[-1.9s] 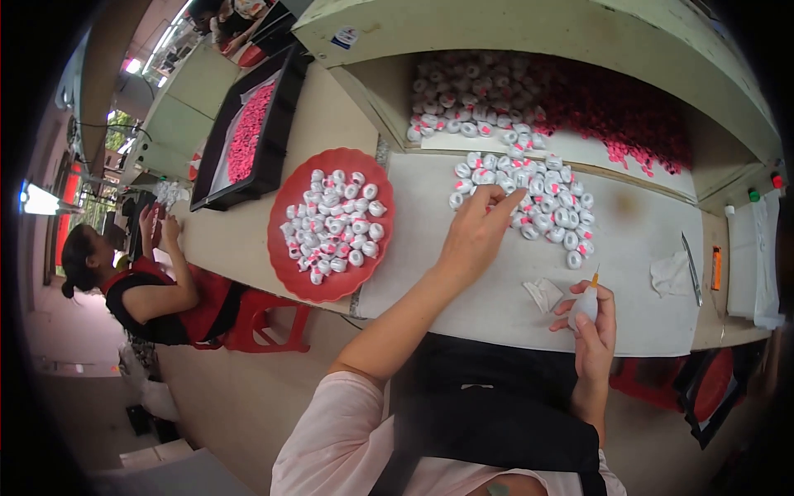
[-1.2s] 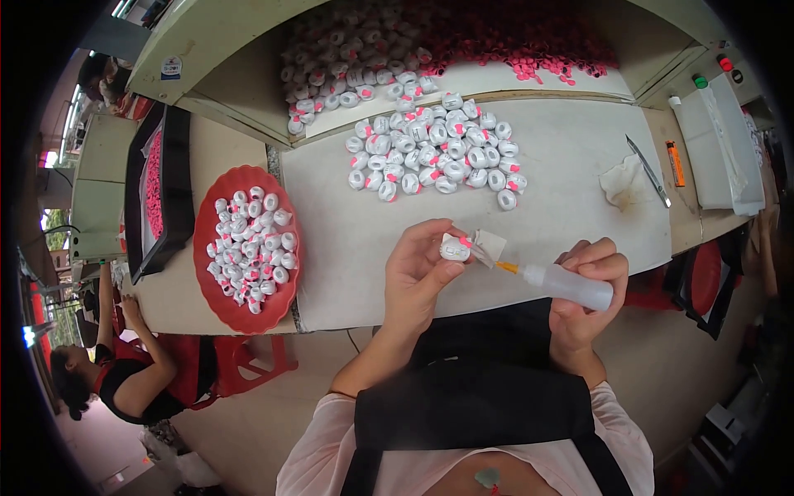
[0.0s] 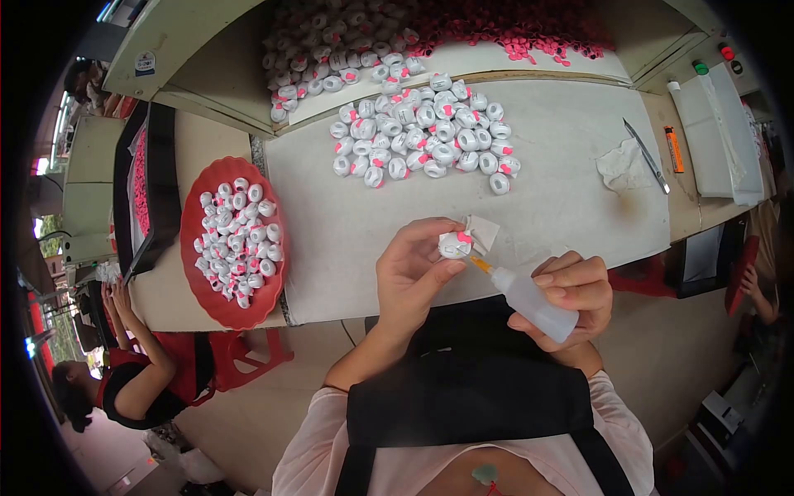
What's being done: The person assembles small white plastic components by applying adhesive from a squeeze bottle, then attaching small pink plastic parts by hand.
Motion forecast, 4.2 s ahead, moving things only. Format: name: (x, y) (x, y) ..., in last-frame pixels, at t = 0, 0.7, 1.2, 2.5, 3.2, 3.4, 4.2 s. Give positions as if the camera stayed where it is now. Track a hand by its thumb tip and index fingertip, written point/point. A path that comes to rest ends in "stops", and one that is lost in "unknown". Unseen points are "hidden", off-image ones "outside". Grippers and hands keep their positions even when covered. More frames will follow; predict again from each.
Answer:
glue squeeze bottle with orange nozzle: (537, 306) (547, 279) (552, 56) (516, 249) (504, 262) stops
white plastic toy head with pink bow: (454, 244) (440, 233) (412, 231) (453, 244) (464, 270) (465, 271) (457, 271)
small pink plastic part: hidden hidden hidden (459, 256) (472, 274) (472, 276) (465, 274)
left hand: (460, 265)/(444, 224) (450, 256)/(443, 218) (420, 252)/(404, 210) (452, 258)/(450, 230) (457, 286)/(461, 261) (455, 288)/(460, 262) (453, 296)/(448, 275)
right hand: (501, 324)/(552, 296) (514, 298)/(560, 272) (538, 61)/(548, 51) (472, 259)/(478, 248) (466, 285)/(467, 254) (467, 286)/(466, 257) (465, 286)/(457, 254)

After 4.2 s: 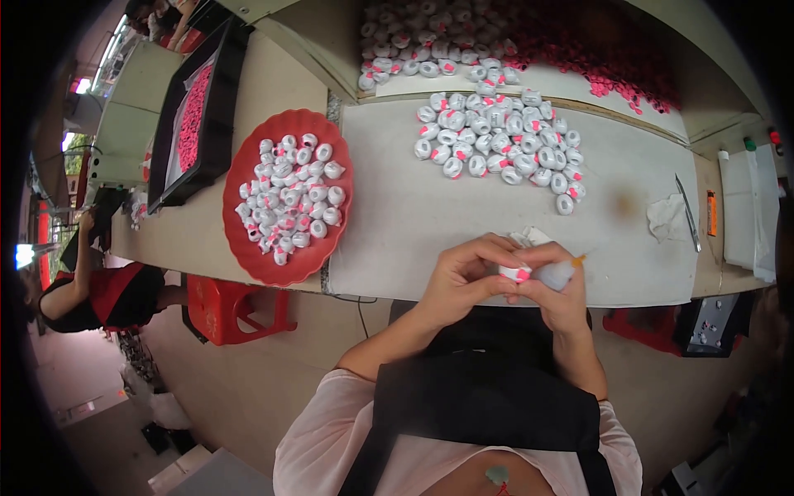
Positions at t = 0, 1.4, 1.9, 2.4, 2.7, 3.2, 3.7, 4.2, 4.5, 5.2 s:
glue squeeze bottle with orange nozzle: (556, 274) (602, 276) (582, 319) (576, 319) (574, 321) (569, 323) (617, 189) (572, 97) (591, 113) (567, 263)
white plastic toy head with pink bow: hidden (504, 234) (503, 247) (505, 250) (506, 250) (511, 254) (454, 210) (448, 221) (472, 216) (501, 238)
small pink plastic part: hidden hidden hidden hidden hidden hidden hidden hidden (577, 102) (517, 254)
left hand: (507, 295)/(510, 273) (502, 249)/(502, 223) (506, 266)/(494, 224) (508, 272)/(499, 229) (507, 270)/(499, 230) (512, 275)/(513, 237) (463, 232)/(452, 192) (455, 239)/(444, 203) (475, 236)/(466, 199) (500, 252)/(504, 225)
right hand: (517, 289)/(517, 257) (587, 292)/(606, 268) (542, 332)/(597, 311) (540, 332)/(590, 313) (539, 335)/(588, 314) (533, 338)/(585, 315) (596, 196)/(610, 173) (573, 102)/(572, 87) (591, 117)/(584, 102) (530, 262)/(528, 252)

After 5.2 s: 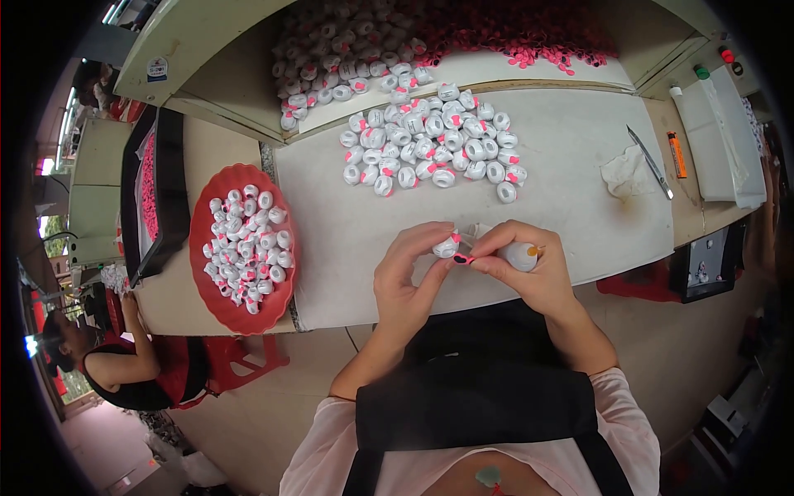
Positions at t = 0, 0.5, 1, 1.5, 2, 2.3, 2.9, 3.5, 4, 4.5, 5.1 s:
glue squeeze bottle with orange nozzle: (519, 255) (510, 256) (503, 259) (505, 262) (513, 246) (511, 241) (507, 248) (536, 241) (475, 102) (517, 89) (555, 140)
white plastic toy head with pink bow: (445, 246) (452, 257) (462, 268) (464, 263) (472, 251) (467, 255) (468, 267) hidden hidden hidden hidden
small pink plastic part: (463, 259) (457, 263) (469, 272) (470, 266) (480, 250) (476, 254) (477, 266) hidden hidden hidden hidden
left hand: (448, 259)/(443, 233) (456, 274)/(452, 246) (454, 280)/(457, 256) (456, 276)/(460, 251) (462, 271)/(469, 246) (453, 283)/(457, 261) (463, 300)/(466, 272) (363, 176)/(346, 141) (390, 144)/(376, 121) (402, 81)/(400, 60) (401, 57)/(395, 50)
right hand: (478, 264)/(474, 254) (471, 264)/(479, 250) (466, 280)/(461, 254) (469, 275)/(463, 249) (482, 258)/(485, 232) (476, 254)/(480, 226) (477, 266)/(475, 231) (504, 242)/(495, 228) (467, 109)/(451, 89) (489, 98)/(480, 79) (523, 140)/(517, 122)

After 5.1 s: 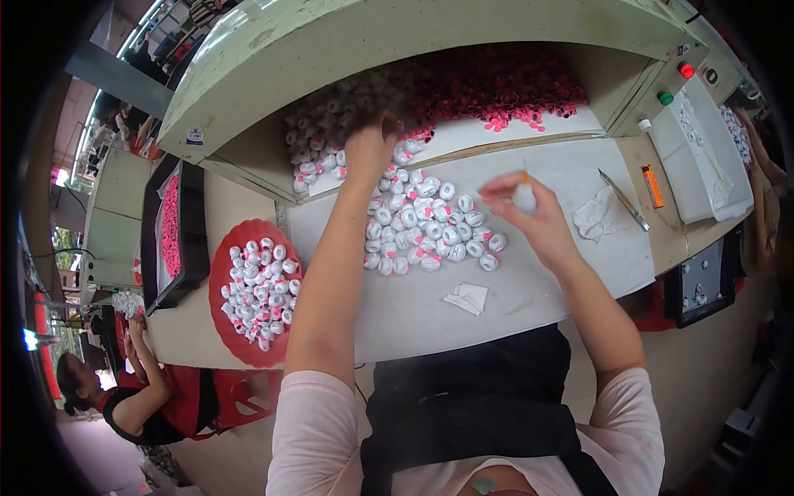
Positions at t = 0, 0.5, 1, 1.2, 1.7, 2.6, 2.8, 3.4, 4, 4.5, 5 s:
glue squeeze bottle with orange nozzle: (525, 197) (404, 121) (423, 169) (464, 161) (539, 286) (507, 352) (501, 351) (501, 353) (508, 344) (475, 127) (501, 174)
white plastic toy head with pink bow: hidden hidden hidden hidden hidden (429, 307) (432, 307) (434, 309) (437, 304) (406, 295) (410, 294)
handful of white plastic toy heads: (402, 149) (398, 159) (395, 186) (405, 193) (395, 196) hidden hidden hidden hidden hidden hidden
left hand: (396, 129)/(391, 122) (385, 156)/(384, 144) (388, 204)/(377, 185) (398, 216)/(387, 195) (475, 269)/(479, 254) (437, 326)/(421, 289) (439, 327)/(425, 290) (441, 327)/(427, 291) (441, 321)/(431, 285) (415, 314)/(398, 275) (419, 311)/(405, 274)
right hand: (497, 201)/(491, 185) (400, 138)/(403, 133) (420, 180)/(408, 167) (449, 174)/(441, 160) (531, 299)/(534, 268) (477, 375)/(514, 342) (474, 375)/(511, 343) (475, 376)/(509, 343) (483, 363)/(517, 329) (469, 135)/(469, 121) (472, 189)/(468, 178)

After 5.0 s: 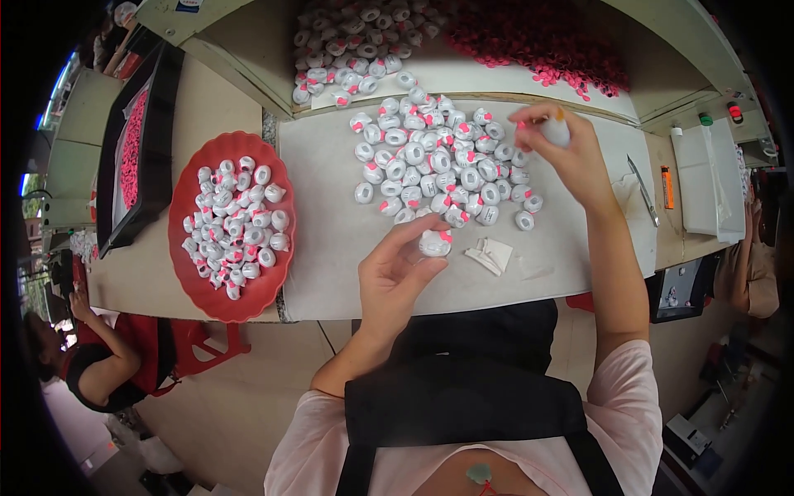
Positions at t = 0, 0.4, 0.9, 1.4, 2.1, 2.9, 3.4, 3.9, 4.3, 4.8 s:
glue squeeze bottle with orange nozzle: (555, 130) (546, 261) (544, 276) (541, 277) (539, 275) (546, 293) (591, 312) (674, 417) (683, 404) (558, 274)
white plastic toy head with pink bow: (434, 243) (460, 249) (479, 260) (486, 272) (500, 275) (504, 300) hidden hidden hidden hidden
white plastic toy head with pink bow: hidden hidden hidden hidden hidden hidden hidden (357, 194) (338, 185) (463, 240)
small pink plastic part: (521, 125) (498, 260) (488, 279) (490, 277) (505, 279) (512, 303) hidden hidden hidden hidden
left hand: (443, 265)/(431, 218) (467, 270)/(460, 226) (478, 276)/(481, 243) (485, 293)/(490, 261) (489, 292)/(498, 268) (498, 313)/(506, 287) (262, 256)/(240, 228) (356, 203)/(340, 185) (341, 196)/(333, 183) (465, 258)/(463, 221)
right hand: (518, 136)/(515, 124) (505, 267)/(507, 256) (501, 281)/(504, 273) (502, 281)/(513, 265) (505, 292)/(501, 266) (512, 311)/(511, 285) (569, 349)/(568, 331) (658, 466)/(655, 482) (678, 461)/(671, 478) (555, 293)/(563, 248)

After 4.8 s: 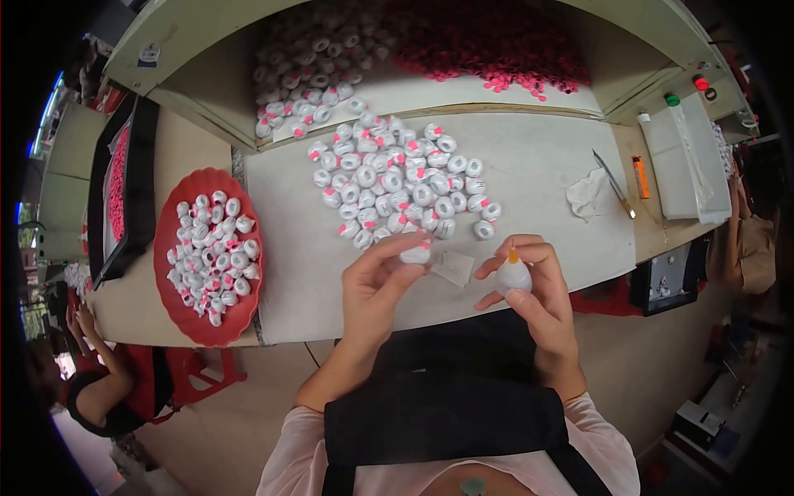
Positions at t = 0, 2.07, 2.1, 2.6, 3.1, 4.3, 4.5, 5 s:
glue squeeze bottle with orange nozzle: (514, 278) (514, 334) (514, 334) (544, 277) (418, 84) (515, 281) (512, 290) (510, 288)
white plastic toy head with pink bow: (416, 253) (441, 280) (442, 280) (391, 258) (372, 255) (449, 268) (451, 281) (460, 281)
left hand: (419, 270)/(414, 234) (445, 298)/(442, 260) (445, 297)/(443, 260) (399, 276)/(390, 235) (381, 275)/(367, 237) (446, 284)/(454, 250) (449, 297)/(456, 267) (453, 299)/(462, 268)
right hand: (512, 298)/(517, 251) (482, 355)/(529, 325) (482, 356)/(528, 326) (517, 281)/(546, 256) (428, 88)/(429, 82) (474, 284)/(478, 276) (473, 292)/(478, 284) (471, 299)/(483, 268)

